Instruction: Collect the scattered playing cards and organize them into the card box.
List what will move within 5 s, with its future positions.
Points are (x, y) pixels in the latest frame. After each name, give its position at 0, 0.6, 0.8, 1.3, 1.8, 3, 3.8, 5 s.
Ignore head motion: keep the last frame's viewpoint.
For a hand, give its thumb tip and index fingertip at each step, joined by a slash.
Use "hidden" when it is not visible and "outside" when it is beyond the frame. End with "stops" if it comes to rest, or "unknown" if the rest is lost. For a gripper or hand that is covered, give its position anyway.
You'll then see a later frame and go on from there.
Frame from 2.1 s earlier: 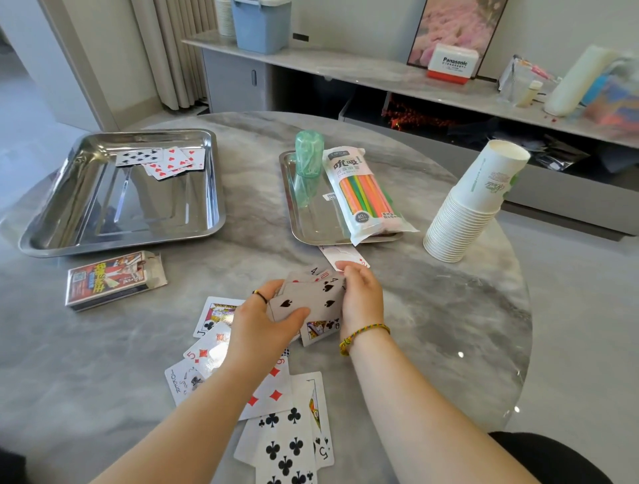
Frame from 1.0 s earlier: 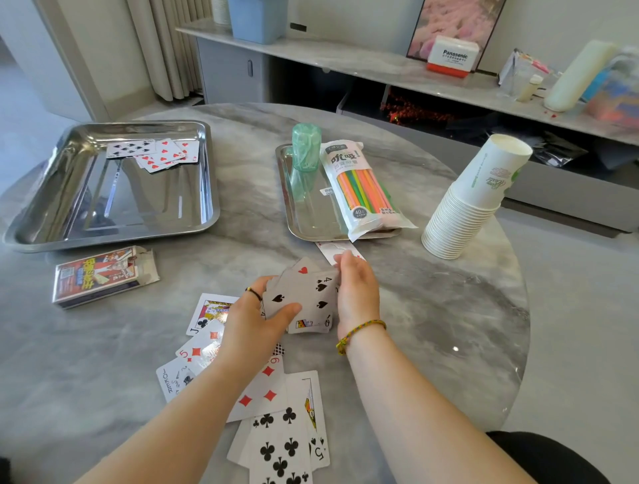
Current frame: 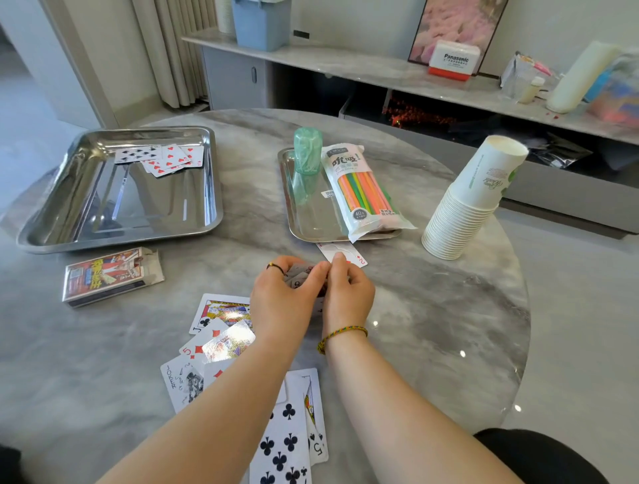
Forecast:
stack of playing cards: (303, 279) (308, 291) (301, 289) (305, 299) (305, 292) (302, 311) (309, 308) (298, 315)
left hand: (327, 258)/(315, 266) (266, 266)/(287, 264) (264, 266)/(286, 263) (256, 276)/(266, 266) (285, 250)/(292, 285) (264, 282)/(268, 265) (274, 271)/(280, 267) (314, 324)/(331, 307)
right hand: (334, 253)/(328, 281) (356, 260)/(334, 269) (331, 243)/(317, 256) (350, 284)/(344, 270) (315, 257)/(318, 280) (342, 277)/(340, 259) (339, 256)/(325, 271) (313, 227)/(318, 275)

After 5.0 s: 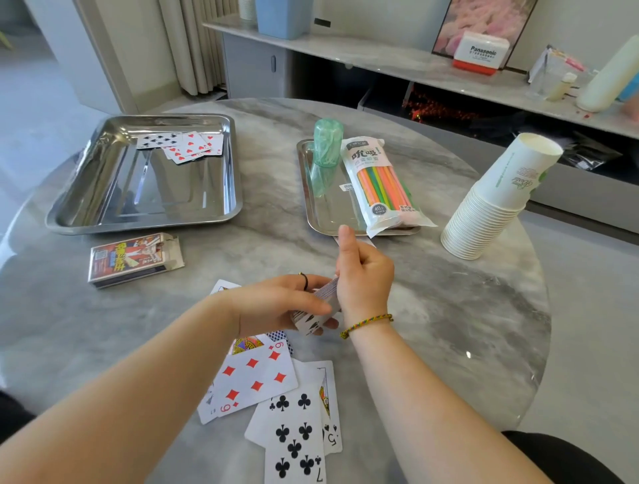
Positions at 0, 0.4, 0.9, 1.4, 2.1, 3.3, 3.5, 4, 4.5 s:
stack of playing cards: (318, 307) (273, 295) (156, 308) (159, 321) (163, 338) (113, 267) (109, 265) (128, 272) (135, 278)
small bunch of cards with seven of clubs: (295, 424) (295, 424) (299, 415) (311, 399) (216, 284) (138, 264) (135, 260) (154, 267) hidden
six of diamonds card: (254, 377) (254, 377) (254, 377) (254, 377) (254, 377) (208, 382) (208, 377) (255, 273) (177, 273)
jack of hearts card: (247, 344) (247, 344) (247, 344) (247, 344) hidden (242, 410) (243, 409) (223, 284) (140, 239)
left hand: (335, 317)/(350, 301) (271, 335)/(305, 296) (208, 322)/(209, 289) (207, 328)/(208, 295) (191, 281)/(223, 279) (142, 253)/(150, 235) (133, 254)/(145, 231) (166, 249)/(175, 242) (163, 249)/(170, 235)
right hand: (336, 221)/(339, 269) (329, 231)/(320, 245) (285, 428)/(337, 348) (297, 415)/(314, 391) (195, 290)/(219, 278) (217, 390)/(213, 319) (217, 386)/(214, 322) (250, 271)/(245, 260) (185, 263)/(186, 243)

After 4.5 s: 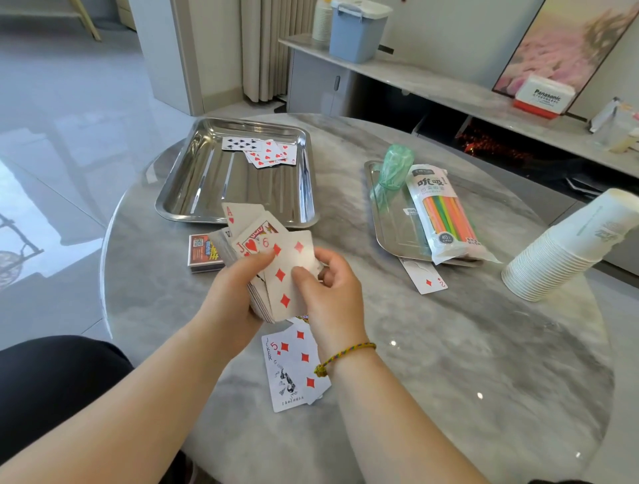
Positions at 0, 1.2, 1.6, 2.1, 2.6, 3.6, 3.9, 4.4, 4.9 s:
stack of playing cards: (255, 271) (264, 275) (239, 254) (225, 255) (229, 261) (186, 241) (188, 242) (178, 234) (258, 284)
six of diamonds card: (291, 273) (272, 287) hidden hidden hidden hidden hidden hidden hidden
jack of clubs card: hidden (320, 278) (253, 262) (238, 271) (242, 279) hidden hidden hidden hidden
five of diamonds card: (302, 357) (302, 357) (302, 357) (280, 374) (308, 320) (188, 281) (189, 280) (173, 266) (252, 310)
joker card: (284, 379) (284, 379) (284, 379) (284, 379) (284, 379) (297, 356) (292, 350) (311, 373) (312, 328)
blue-backed playing card: (346, 352) (346, 352) (323, 325) (349, 324) stops
left hand: (282, 250)/(292, 239) (277, 250)/(288, 251) (244, 241)/(240, 225) (234, 246)/(237, 230) (241, 239)/(243, 236) (203, 241)/(193, 215) (207, 241)/(195, 214) (197, 234)/(190, 205) (284, 273)/(290, 262)
right hand: (292, 265)/(298, 247) (326, 268)/(334, 265) (299, 315)/(306, 308) (280, 363)/(307, 331) (320, 297)/(331, 297) (298, 360)/(314, 323) (301, 357)/(309, 315) (284, 362)/(295, 323) (317, 297)/(318, 283)

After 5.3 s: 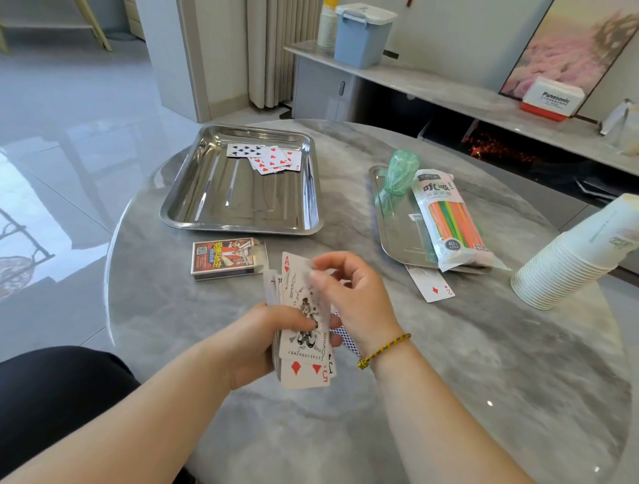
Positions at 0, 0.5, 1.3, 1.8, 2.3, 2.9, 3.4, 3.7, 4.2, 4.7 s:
stack of playing cards: (300, 324) (292, 309) (290, 307) (289, 305) (285, 303) (272, 288) (270, 283) (268, 283) (284, 297) (307, 331)
five of diamonds card: (305, 370) (299, 353) (298, 352) (297, 350) (304, 349) (292, 329) (291, 322) (288, 323) hidden hidden
joker card: (306, 314) (300, 302) (299, 302) (296, 297) hidden hidden hidden hidden hidden hidden
blue-backed playing card: (346, 337) (346, 337) (346, 337) (346, 337) (346, 337) (346, 337) (354, 328) (349, 335) (368, 334) hidden
two of diamonds card: (430, 284) (422, 274) (420, 297) (431, 293) (297, 296) (281, 283) (278, 277) (275, 277) (291, 297) hidden
white dental floss pick: hidden hidden (417, 289) (366, 327) (360, 323) (355, 320) (388, 291) stops
left hand: (314, 333)/(336, 316) (310, 319)/(317, 304) (312, 324)/(317, 295) (313, 321)/(317, 292) (312, 298)/(315, 284) (288, 282)/(293, 255) (285, 275)/(291, 251) (283, 275)/(287, 248) (316, 300)/(309, 283) (356, 360)/(351, 323)
right hand: (305, 273)/(311, 270) (410, 278)/(442, 273) (432, 306)/(417, 292) (444, 293)/(440, 286) (312, 298)/(321, 297) (370, 306)/(369, 306) (348, 322)/(363, 296) (337, 344)/(364, 304) (360, 318)/(375, 318) (328, 296)/(321, 320)

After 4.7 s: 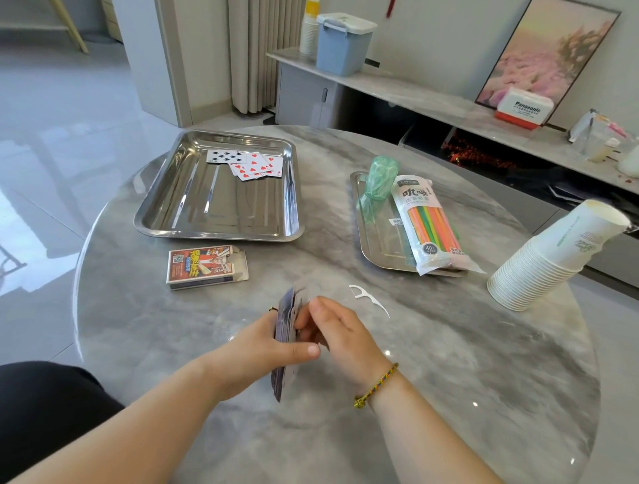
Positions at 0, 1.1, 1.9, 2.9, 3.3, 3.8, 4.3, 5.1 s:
stack of playing cards: (285, 339) (301, 334) (290, 310) (317, 317) (316, 325) (321, 306) (328, 301) (335, 301)
red playing card box: (203, 265) (203, 265) (203, 265) (203, 265) (203, 265) (228, 265) (231, 284) (291, 297)
left hand: (332, 368)/(330, 330) (328, 373)/(316, 325) (327, 360)/(313, 300) (287, 313)/(298, 302) (291, 319)/(300, 307) (235, 282)/(244, 233) (233, 297)/(251, 258) (295, 328)/(309, 262)
right hand: (305, 304)/(298, 328) (298, 330)/(291, 290) (323, 343)/(336, 281) (320, 322)/(333, 322) (324, 326)/(334, 327) (327, 309)/(335, 305) (335, 306)/(337, 301) (340, 307)/(337, 300)

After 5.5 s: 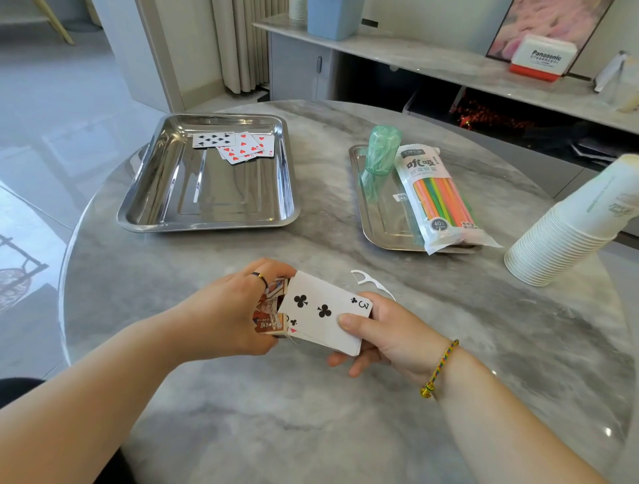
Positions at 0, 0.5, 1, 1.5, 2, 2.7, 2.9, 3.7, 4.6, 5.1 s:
stack of playing cards: (324, 311) (322, 333) (323, 281) hidden hidden hidden hidden hidden hidden hidden
red playing card box: (267, 309) (274, 330) (293, 298) (298, 293) (332, 322) (322, 311) (319, 315) (319, 319) (303, 326) (301, 328)
left hand: (286, 327)/(305, 264) (290, 358)/(322, 294) (318, 329)/(317, 250) (323, 330)/(312, 254) (320, 321)/(329, 277) (334, 335)/(330, 270) (338, 340)/(322, 259) (331, 330)/(334, 258) (314, 308)/(310, 272) (217, 211)/(217, 195)
right hand: (329, 316)/(323, 312) (327, 333)/(323, 335) (317, 297)/(322, 256) (303, 318)/(295, 266) (349, 291)/(362, 266) (332, 301)/(355, 286) (318, 300)/(327, 282) (331, 301)/(327, 296) (314, 310)/(309, 284) (308, 241)/(304, 229)

